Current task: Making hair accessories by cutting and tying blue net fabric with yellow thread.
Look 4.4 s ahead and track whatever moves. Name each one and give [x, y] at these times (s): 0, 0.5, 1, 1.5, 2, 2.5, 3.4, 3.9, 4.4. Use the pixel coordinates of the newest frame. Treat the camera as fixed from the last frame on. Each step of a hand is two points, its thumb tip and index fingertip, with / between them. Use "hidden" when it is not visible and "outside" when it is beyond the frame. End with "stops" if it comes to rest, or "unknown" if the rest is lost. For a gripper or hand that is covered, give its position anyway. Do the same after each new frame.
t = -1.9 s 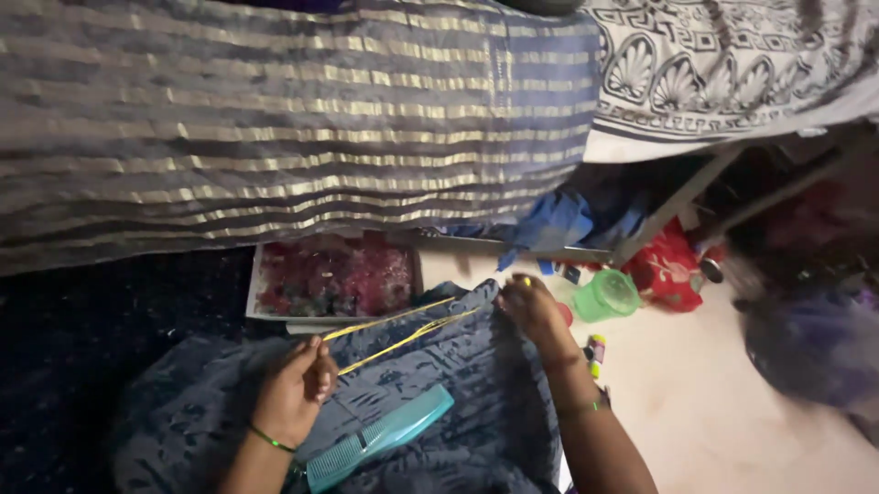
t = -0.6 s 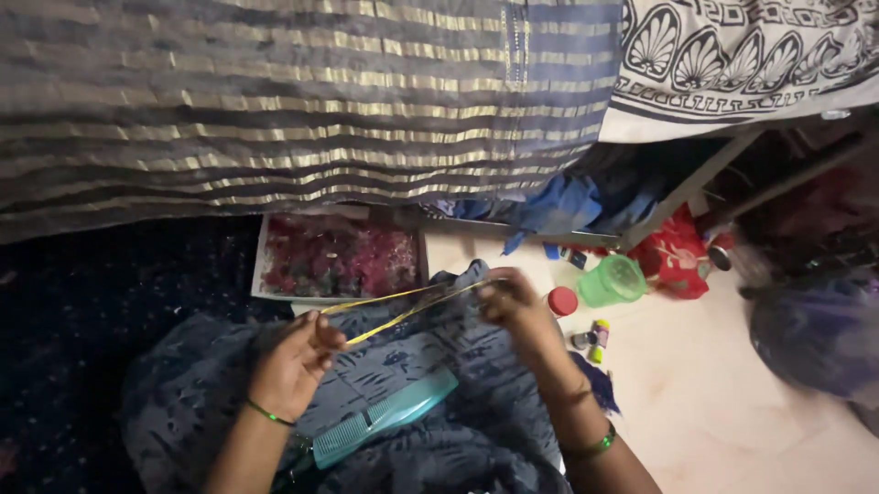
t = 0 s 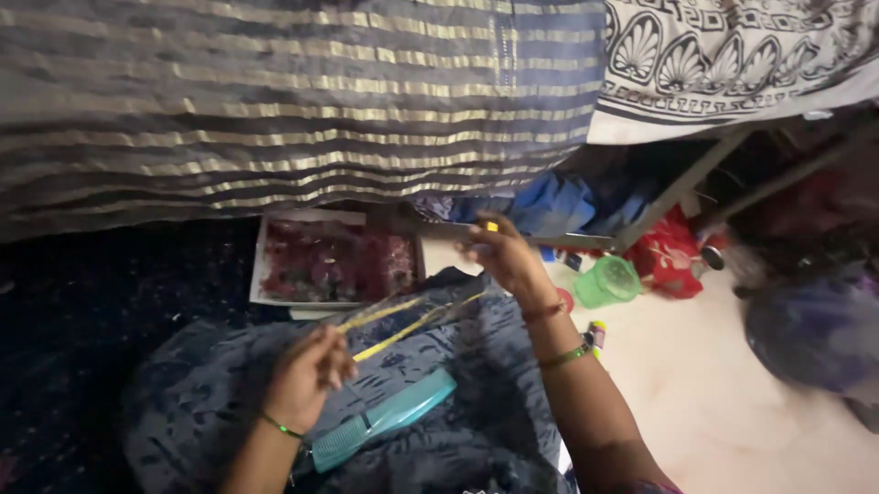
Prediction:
gold thread spool: [490, 228] [538, 247] [537, 258] [481, 324] [448, 282] [512, 292] [530, 276] [368, 436] [521, 257]
bundle of yellow thread strands: [401, 324] [400, 314] [398, 316] [398, 310] [416, 342] [397, 309] [400, 313] [401, 327] [405, 333]
left hand: [333, 334]/[343, 348] [307, 325]/[314, 327] [308, 328]/[315, 333] [311, 320]/[321, 327] [369, 350]/[379, 367] [309, 321]/[318, 332] [314, 321]/[321, 325] [353, 333]/[370, 341] [348, 351]/[360, 369]
right hand: [475, 249]/[472, 226] [511, 256]/[521, 243] [528, 260]/[531, 253] [465, 327]/[463, 304] [439, 254]/[417, 245] [510, 278]/[508, 270] [515, 279]/[513, 268] [368, 418]/[339, 393] [506, 264]/[509, 249]

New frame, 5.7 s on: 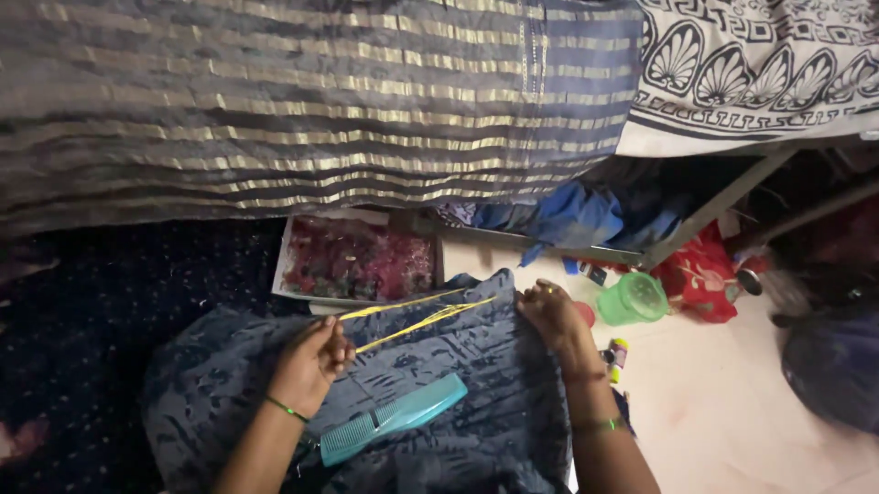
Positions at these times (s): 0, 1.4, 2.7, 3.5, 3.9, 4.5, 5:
gold thread spool: [548, 290] [544, 265] [541, 307] [547, 246] [534, 338] [489, 406] [790, 118]
bundle of yellow thread strands: [412, 316] [414, 316] [410, 312] [414, 316] [418, 318] [483, 330] [424, 310]
left hand: [327, 321]/[337, 332] [329, 321]/[342, 333] [321, 324]/[331, 327] [332, 328]/[335, 343] [332, 324]/[343, 338] [449, 415]/[443, 404] [334, 340]/[344, 355]
right hand: [540, 288]/[540, 281] [539, 275]/[538, 261] [535, 295]/[538, 285] [525, 258]/[528, 243] [517, 339]/[519, 317] [487, 401]/[472, 393] [765, 125]/[817, 84]

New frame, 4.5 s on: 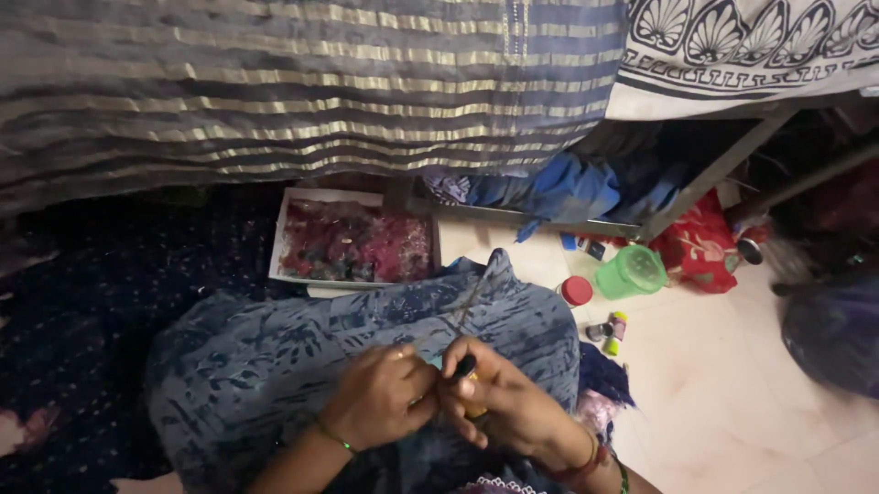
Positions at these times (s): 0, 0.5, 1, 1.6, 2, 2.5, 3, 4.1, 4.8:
gold thread spool: [470, 388] [770, 78] hidden hidden hidden hidden hidden hidden hidden
bundle of yellow thread strands: [464, 313] [402, 295] [401, 304] [401, 339] [463, 341] [423, 299] [397, 287] [407, 267] [399, 253]
teal comb: [433, 364] [433, 364] [433, 364] [433, 364] [433, 364] [433, 364] [433, 364] [370, 424] [408, 372]
left hand: [434, 399]/[428, 388] [317, 329]/[328, 344] [342, 314]/[353, 331] [376, 339]/[389, 341] [438, 354]/[463, 331] [409, 318]/[414, 322] [367, 300]/[372, 304] [384, 273]/[387, 279] [375, 256]/[382, 264]
right hand: [467, 383]/[453, 376] [744, 86]/[797, 40] unknown

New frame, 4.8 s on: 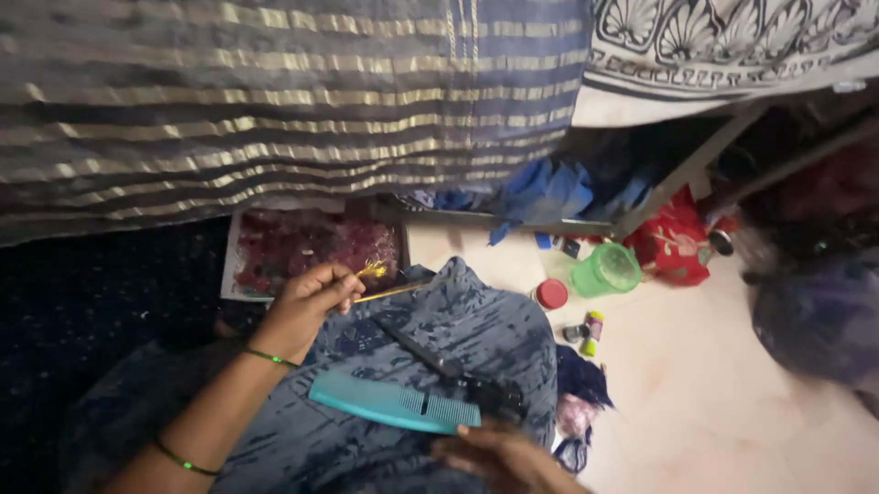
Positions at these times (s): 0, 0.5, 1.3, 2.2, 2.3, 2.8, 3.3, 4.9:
bundle of yellow thread strands: [375, 280] [383, 283] [368, 286] [377, 292] [381, 285] [399, 293] [406, 320] hidden
black-handled scissors: [453, 370] [453, 370] [486, 354] [486, 299] [503, 302] [486, 306] [513, 303] [483, 378]
left hand: [349, 284]/[358, 292] [367, 289]/[375, 297] [343, 269]/[351, 277] [339, 267]/[348, 275] [325, 256]/[336, 266] [350, 268]/[365, 277] [354, 279]/[367, 288] unknown
right hand: [469, 425]/[451, 429] [490, 382]/[491, 354] [537, 431]/[534, 403] [507, 370]/[526, 352] [517, 376]/[547, 355] [486, 367]/[516, 354] [508, 349]/[527, 343] outside

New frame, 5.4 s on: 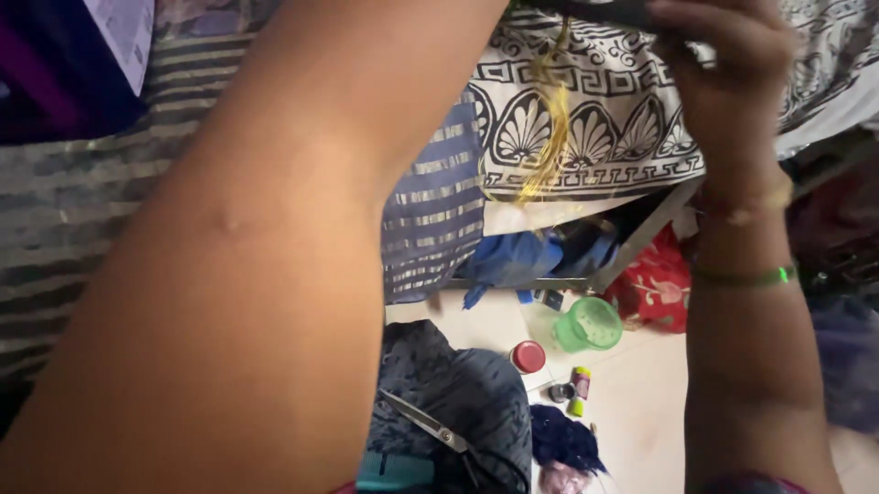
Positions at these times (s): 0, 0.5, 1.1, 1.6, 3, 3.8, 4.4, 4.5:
bundle of yellow thread strands: hidden [601, 148] [582, 133] stops
long black tool: [611, 14] [599, 89] [550, 73] stops
black and white patterned sheet: [604, 130] [604, 130] [604, 130] [659, 120] [637, 126] [605, 160] [628, 107] [628, 107]
right hand: [648, 45]/[657, 13] [660, 55]/[653, 47] [498, 302]/[510, 273] [488, 233]/[482, 190] [425, 264]/[427, 215] [413, 240]/[408, 181] [485, 354]/[476, 335] [496, 367]/[489, 349]

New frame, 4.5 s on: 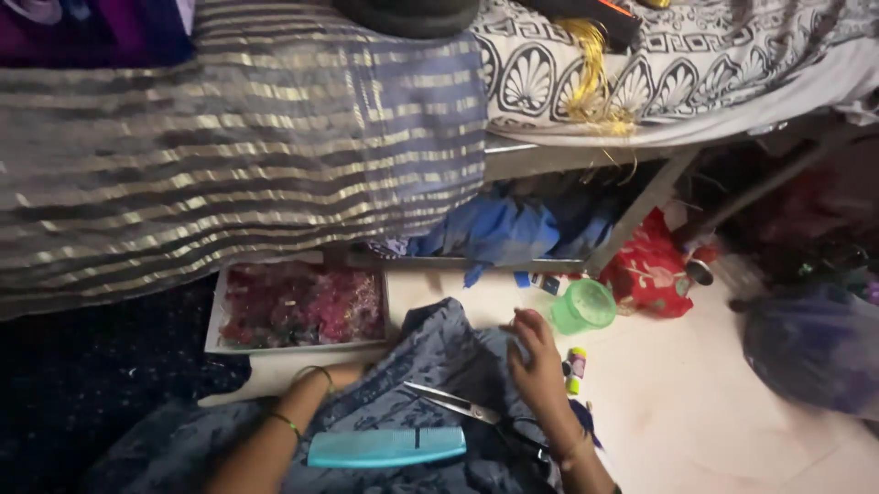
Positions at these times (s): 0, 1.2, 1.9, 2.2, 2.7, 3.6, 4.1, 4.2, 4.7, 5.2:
dark blue net fabric piece: [566, 396] [566, 396] [566, 396] [574, 388] [584, 427] [426, 389] [427, 382] [432, 366] [437, 371] [406, 378]
left hand: [374, 378]/[380, 375] [328, 352]/[330, 343] [313, 354]/[316, 344] [333, 339]/[337, 329] [435, 399]/[436, 393] [425, 393]/[426, 375] [391, 394]/[391, 377] [362, 393]/[364, 379] [382, 405]/[384, 414] [417, 355]/[456, 363]
right hand: [511, 343]/[504, 326] [641, 372]/[640, 356] [539, 437]/[552, 410] [603, 411]/[613, 404] [611, 421]/[607, 407] [507, 331]/[508, 317] [483, 376]/[477, 366] [501, 360]/[497, 354] [526, 319]/[512, 333] [476, 329]/[478, 316]

